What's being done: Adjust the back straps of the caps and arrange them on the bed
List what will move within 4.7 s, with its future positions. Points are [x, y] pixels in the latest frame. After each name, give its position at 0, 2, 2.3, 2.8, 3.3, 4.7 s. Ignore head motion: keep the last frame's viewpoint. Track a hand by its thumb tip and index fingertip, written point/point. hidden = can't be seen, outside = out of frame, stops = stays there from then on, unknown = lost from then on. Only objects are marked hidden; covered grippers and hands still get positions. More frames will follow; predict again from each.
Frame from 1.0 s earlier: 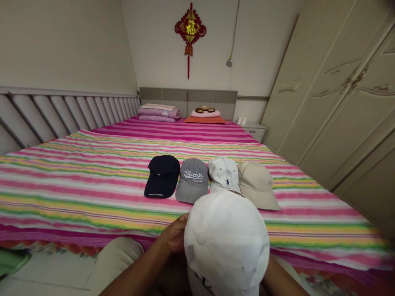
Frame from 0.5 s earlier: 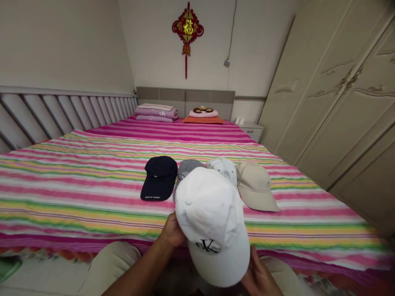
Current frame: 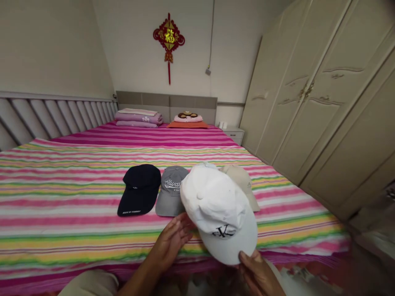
white cap with CK logo: [219, 212] [267, 187] [267, 187] [267, 187] [267, 187] hidden
plain beige cap: [243, 181] [243, 181] [243, 181] [243, 181] [235, 187] [234, 187]
left hand: [181, 221]/[186, 215] [162, 213]/[160, 214] [164, 215]/[160, 217] stops
right hand: [240, 251]/[234, 230] [221, 213]/[221, 220] [211, 207]/[212, 208] [209, 207]/[208, 211] [246, 207]/[248, 208] unknown

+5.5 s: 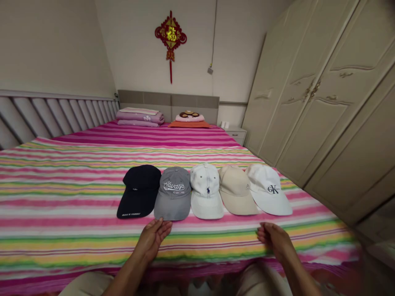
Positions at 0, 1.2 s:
right hand: [259, 221]/[263, 225] [205, 234]/[207, 240]

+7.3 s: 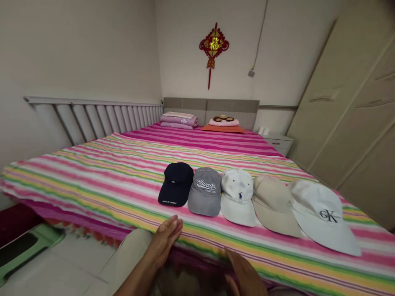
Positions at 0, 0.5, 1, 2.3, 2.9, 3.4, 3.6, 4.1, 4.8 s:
dark navy cap: [176, 183] [175, 182] [228, 236] [230, 289] [230, 293] [230, 291] [228, 290] [219, 274] [228, 284]
left hand: [177, 220]/[177, 219] [166, 205]/[165, 197] [195, 259]/[197, 253] [223, 245]/[226, 237] [229, 256]/[229, 249] [218, 229]/[219, 237] [214, 224]/[215, 231] [204, 207]/[206, 212] [201, 222]/[209, 228]

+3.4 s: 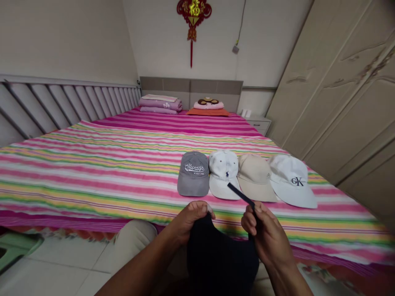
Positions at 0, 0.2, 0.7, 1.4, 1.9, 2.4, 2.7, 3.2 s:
dark navy cap: [221, 258] [220, 258] [210, 246] [219, 253] [223, 252] [224, 252] [222, 250] [209, 227]
left hand: [207, 207]/[209, 214] [204, 203]/[205, 210] [193, 189]/[195, 193] [191, 203]/[199, 207] [195, 217]/[206, 207] [193, 215]/[206, 204] [188, 203]/[199, 202] [180, 247]/[183, 226]
right hand: [254, 206]/[256, 215] [257, 202]/[255, 207] [236, 231]/[229, 224] [262, 230]/[252, 225] [262, 225]/[255, 222] [260, 233]/[249, 221] [264, 226]/[254, 216] [248, 202]/[239, 196]

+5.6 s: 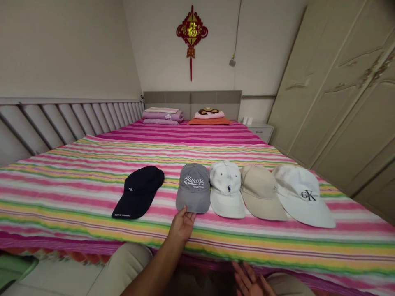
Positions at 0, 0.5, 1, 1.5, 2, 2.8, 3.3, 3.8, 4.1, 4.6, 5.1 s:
gray cap with Always lettering: [194, 187] [229, 252] [233, 286] outside outside outside outside outside outside outside outside
left hand: [187, 205]/[186, 199] [201, 279]/[207, 254] [194, 247]/[200, 251] [211, 264]/[223, 236] [218, 258]/[232, 258] [231, 261]/[227, 259] [231, 266]/[228, 262] [232, 268]/[227, 267] [228, 266]/[224, 263] [229, 268]/[225, 265] [229, 279]/[223, 267]

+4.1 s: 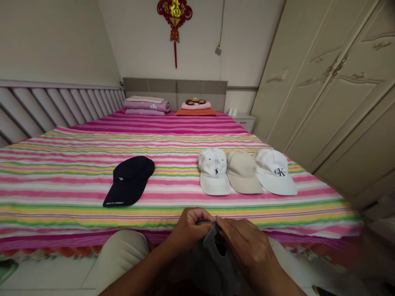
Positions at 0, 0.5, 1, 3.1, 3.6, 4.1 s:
gray cap with Always lettering: [213, 261] [218, 261] [218, 262] [143, 196] [129, 175] [130, 179]
left hand: [217, 225]/[213, 225] [217, 226]/[214, 225] [217, 232]/[213, 227] [115, 194]/[116, 183] [109, 182]/[114, 176] [101, 192]/[94, 188]
right hand: [226, 234]/[216, 219] [230, 222]/[224, 207] [221, 229]/[226, 235] unknown

